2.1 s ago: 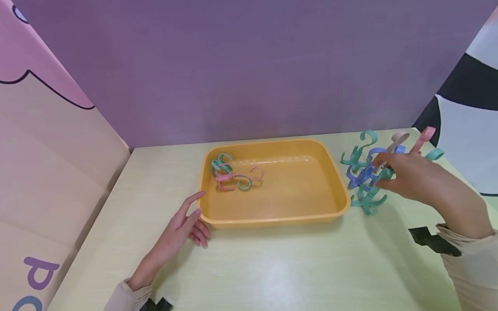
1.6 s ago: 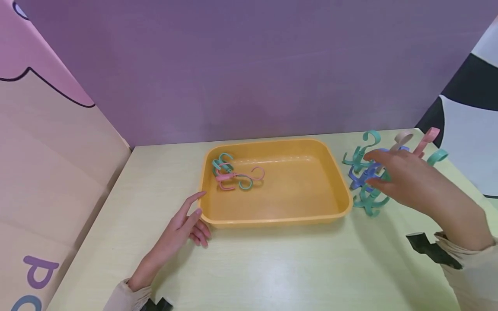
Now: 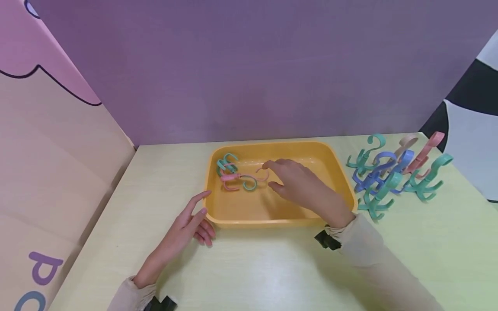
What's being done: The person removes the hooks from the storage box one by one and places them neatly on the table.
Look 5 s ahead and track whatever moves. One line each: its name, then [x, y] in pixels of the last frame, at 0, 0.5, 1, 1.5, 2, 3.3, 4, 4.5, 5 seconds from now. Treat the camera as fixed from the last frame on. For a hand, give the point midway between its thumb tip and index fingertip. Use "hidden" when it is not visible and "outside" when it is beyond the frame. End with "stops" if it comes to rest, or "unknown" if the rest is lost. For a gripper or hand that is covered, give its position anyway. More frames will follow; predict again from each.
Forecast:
pink plastic hook: [240, 177] [242, 176] [245, 182] [242, 183] [249, 189] [281, 181] [281, 179] [284, 186] [295, 190]
right hand: [276, 177] [276, 187] [275, 195] [269, 195] [266, 183] [287, 172] [286, 171] [291, 178] [305, 182]

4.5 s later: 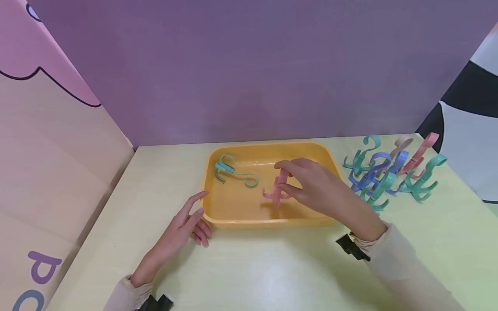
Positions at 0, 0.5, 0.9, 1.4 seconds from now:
pink plastic hook: [280, 187] [290, 190] [302, 191] hidden
right hand: [287, 179] [300, 182] [310, 183] unknown

